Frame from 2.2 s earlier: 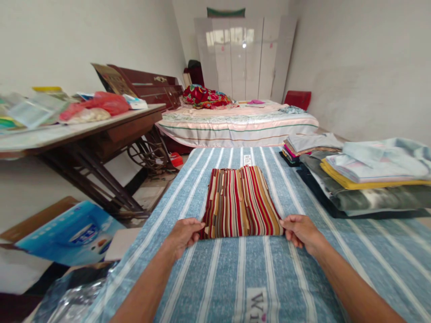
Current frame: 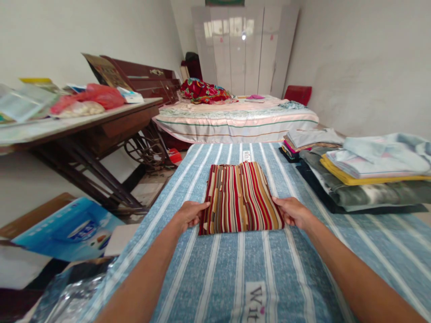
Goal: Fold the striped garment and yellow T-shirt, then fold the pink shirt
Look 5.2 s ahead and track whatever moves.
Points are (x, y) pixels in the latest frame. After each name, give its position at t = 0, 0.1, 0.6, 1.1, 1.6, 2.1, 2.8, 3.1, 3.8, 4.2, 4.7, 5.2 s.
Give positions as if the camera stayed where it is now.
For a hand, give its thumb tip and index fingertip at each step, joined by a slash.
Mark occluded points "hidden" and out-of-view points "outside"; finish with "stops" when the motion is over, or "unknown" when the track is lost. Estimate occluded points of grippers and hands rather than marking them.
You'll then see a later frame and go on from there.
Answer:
red and tan striped garment: (239, 199) (239, 199) (238, 198) (239, 199) (238, 198) (237, 189) (228, 190) (234, 175) (236, 177) (231, 174) (234, 172) (237, 174)
left hand: (212, 203)/(203, 211) (210, 210)/(203, 214) (208, 222)/(203, 217) (208, 222)/(201, 218) (202, 208)/(203, 205) (259, 198)/(268, 196) (235, 183)/(240, 184) (223, 169)/(226, 177) (215, 172)/(217, 171) (211, 171)/(211, 168) (220, 191)/(228, 176) (219, 163)/(223, 165)
right hand: (271, 200)/(278, 209) (273, 209)/(279, 215) (279, 217)/(280, 211) (240, 230)/(232, 219) (245, 227)/(232, 218) (242, 229)/(232, 220) (246, 203)/(237, 208) (238, 163)/(225, 168) (238, 161)/(234, 163) (236, 180)/(230, 172) (243, 181)/(235, 174) (250, 171)/(237, 174)

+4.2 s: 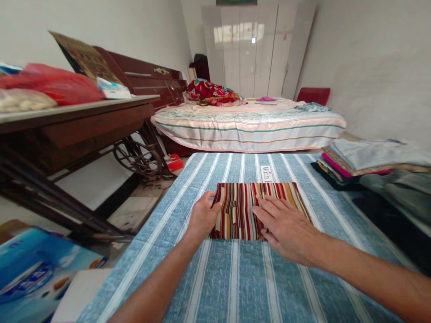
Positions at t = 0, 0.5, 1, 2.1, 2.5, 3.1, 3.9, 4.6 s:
red and tan striped garment: (252, 211) (257, 207) (279, 236) outside outside hidden outside outside
left hand: (220, 203)/(220, 196) (236, 245)/(247, 216) (241, 213)/(248, 212) unknown
right hand: (265, 229)/(252, 210) (273, 227)/(259, 210) (312, 238)/(276, 234) (266, 300)/(248, 266) (258, 309)/(247, 294) outside outside outside

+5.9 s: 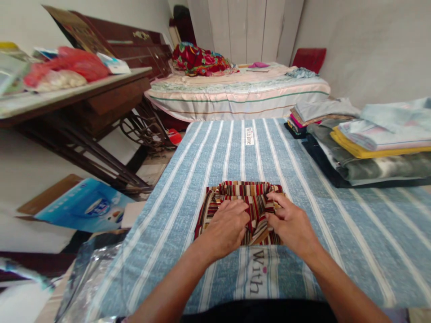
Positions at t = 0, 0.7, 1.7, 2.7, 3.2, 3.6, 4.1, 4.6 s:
red and tan striped garment: (251, 212) (248, 211) (245, 211) (246, 212) (247, 212) (245, 213) (243, 209) (240, 207)
left hand: (243, 228)/(250, 226) (240, 234)/(245, 234) (241, 234)/(247, 229) (246, 248)/(252, 245) (244, 252)/(251, 253) (240, 240)/(246, 239) (239, 224)/(247, 219) (239, 229)/(244, 216)
right hand: (267, 214)/(264, 200) (279, 228)/(260, 228) (260, 221)/(262, 229) (259, 224)/(261, 231) (258, 224)/(262, 230) (254, 221)/(258, 226) (252, 217)/(254, 225) (248, 215)/(249, 215)

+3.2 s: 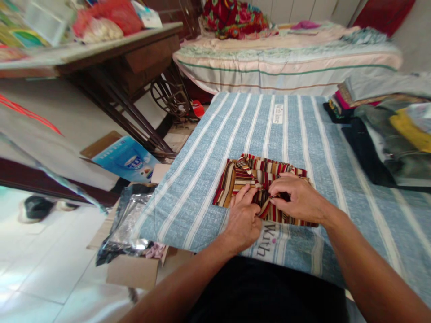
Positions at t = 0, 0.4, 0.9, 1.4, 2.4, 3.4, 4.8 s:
red and tan striped garment: (263, 186) (261, 186) (260, 181) (257, 180) (254, 182) (256, 182) (259, 185)
left hand: (254, 219)/(260, 221) (252, 208)/(258, 208) (254, 193)/(263, 191) (254, 198)/(261, 187) (258, 209)/(265, 202) (257, 207)/(265, 199) (232, 178)/(232, 171)
right hand: (273, 198)/(276, 204) (269, 194)/(273, 200) (268, 191)/(268, 198) (263, 189)/(264, 189) (263, 186)/(261, 192) (262, 186)/(261, 183) (278, 193)/(282, 182)

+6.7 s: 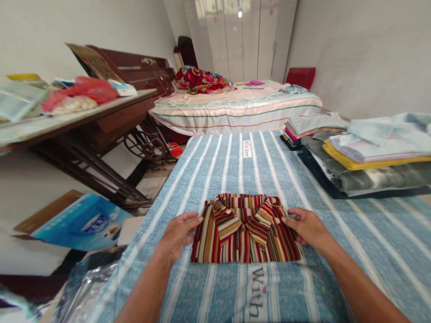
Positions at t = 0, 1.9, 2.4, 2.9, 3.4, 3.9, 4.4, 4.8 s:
red and tan striped garment: (244, 229) (240, 225) (239, 224) (238, 227) (238, 225) (275, 184) (399, 127) (390, 129)
right hand: (282, 217)/(283, 216) (277, 209)/(279, 210) (277, 209)/(279, 210) (276, 210)/(278, 213) (273, 210)/(277, 213) (324, 158)/(327, 160) outside (428, 118)/(429, 122)

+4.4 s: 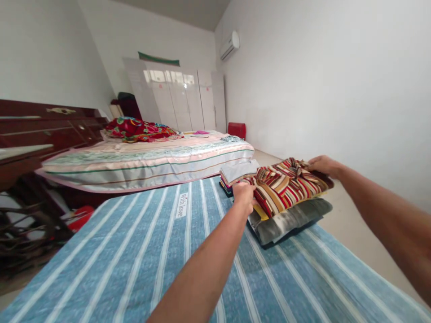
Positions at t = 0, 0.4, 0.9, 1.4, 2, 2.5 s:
left hand: (255, 183)/(254, 184) (251, 191)/(250, 193) (217, 260)/(218, 264) (177, 304)/(181, 298) (174, 311)/(179, 306) (174, 311)/(179, 304)
right hand: (305, 165)/(307, 167) (304, 171)/(306, 174) (296, 255)/(290, 250) (233, 318)/outside stops

